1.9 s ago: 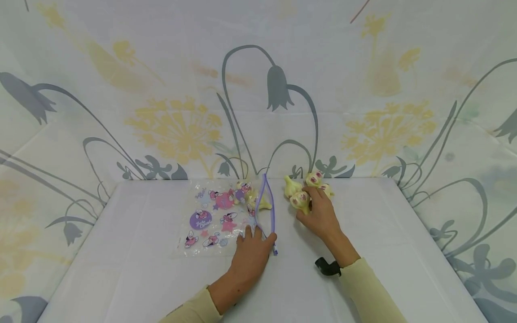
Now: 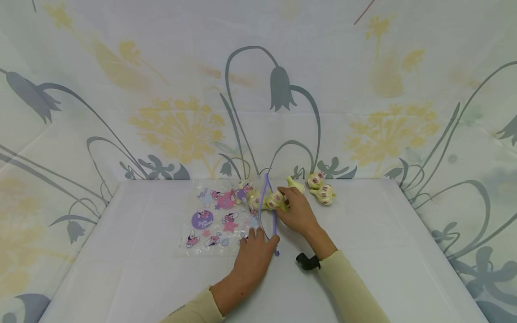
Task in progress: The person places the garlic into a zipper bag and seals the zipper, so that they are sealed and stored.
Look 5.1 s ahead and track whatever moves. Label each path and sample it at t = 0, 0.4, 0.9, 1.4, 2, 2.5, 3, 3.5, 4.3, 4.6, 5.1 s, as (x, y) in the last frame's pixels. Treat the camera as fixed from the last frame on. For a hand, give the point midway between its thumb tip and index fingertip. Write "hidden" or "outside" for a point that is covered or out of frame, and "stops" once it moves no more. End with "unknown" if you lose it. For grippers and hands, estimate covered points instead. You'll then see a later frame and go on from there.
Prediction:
garlic bulb: (276, 200) (272, 201) (268, 204) (266, 205) (263, 207) (256, 209) stops
right hand: (280, 198) (277, 197) (275, 200) (272, 204) (269, 204) (264, 207) (264, 207) (266, 207) (288, 190) (292, 186) (291, 185)

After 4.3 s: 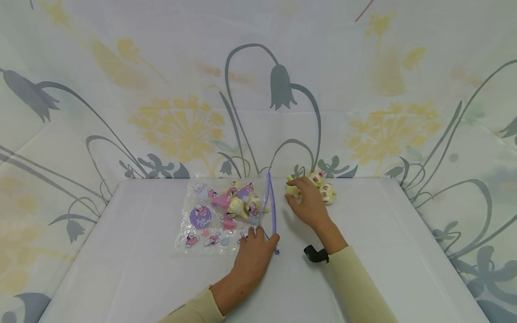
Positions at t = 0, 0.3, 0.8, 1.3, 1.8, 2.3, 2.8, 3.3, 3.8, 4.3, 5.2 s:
garlic bulb: (294, 189) (295, 187) (292, 189) (291, 193) (290, 195) (287, 195) (278, 199) (274, 203) (272, 204) (261, 203) (250, 203)
right hand: (288, 189) (293, 185) (291, 184) (292, 188) (291, 192) (286, 193) (279, 198) (275, 201) (276, 201) (269, 203) (263, 204)

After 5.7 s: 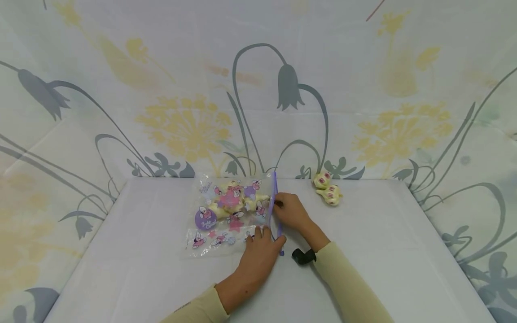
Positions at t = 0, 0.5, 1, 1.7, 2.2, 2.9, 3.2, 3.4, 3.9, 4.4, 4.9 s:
garlic bulb: (333, 196) (333, 196) (332, 195) (332, 194) (331, 194) (330, 195) (323, 195) (319, 195) (302, 200) (283, 207) (278, 209)
right hand: (273, 204) (289, 199) (310, 189) (332, 187) (335, 189) (332, 192) (325, 192) (320, 192) (302, 198) (287, 203) (283, 206)

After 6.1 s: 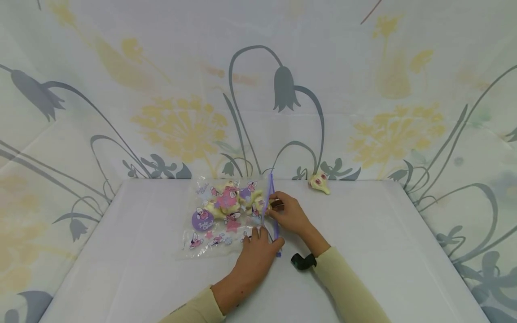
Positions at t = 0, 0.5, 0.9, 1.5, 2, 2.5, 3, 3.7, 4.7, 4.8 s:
garlic bulb: (260, 205) (256, 203) (251, 199) hidden hidden hidden hidden hidden hidden hidden
garlic bulb: (319, 183) (319, 183) (319, 183) (319, 183) (319, 183) (317, 181) (319, 184) (318, 187) (305, 190) (302, 191)
right hand: (270, 205) (266, 201) (261, 200) (273, 199) (293, 185) (312, 177) (315, 180) (317, 185) (305, 187) (302, 188)

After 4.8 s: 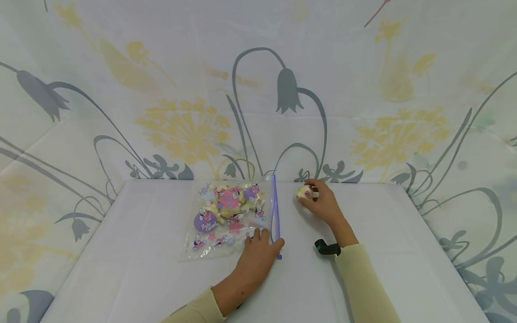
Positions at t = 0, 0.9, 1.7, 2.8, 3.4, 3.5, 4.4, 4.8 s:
garlic bulb: (305, 193) (284, 202) (275, 207) (262, 208) (255, 206) (254, 206) stops
right hand: (305, 190) (283, 199) (278, 204) (272, 207) (267, 203) stops

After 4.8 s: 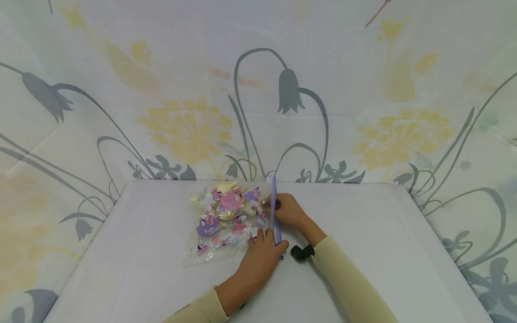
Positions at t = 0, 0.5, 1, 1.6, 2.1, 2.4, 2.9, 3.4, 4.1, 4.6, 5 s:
left hand: (281, 246) (280, 246) (280, 245) (275, 245) (277, 255) (280, 265) (282, 269) (281, 269) (287, 268) (282, 258) (283, 254)
right hand: (267, 206) (274, 207) (281, 212) (290, 224) (294, 239) (293, 246) (289, 252) (286, 251) (285, 248) stops

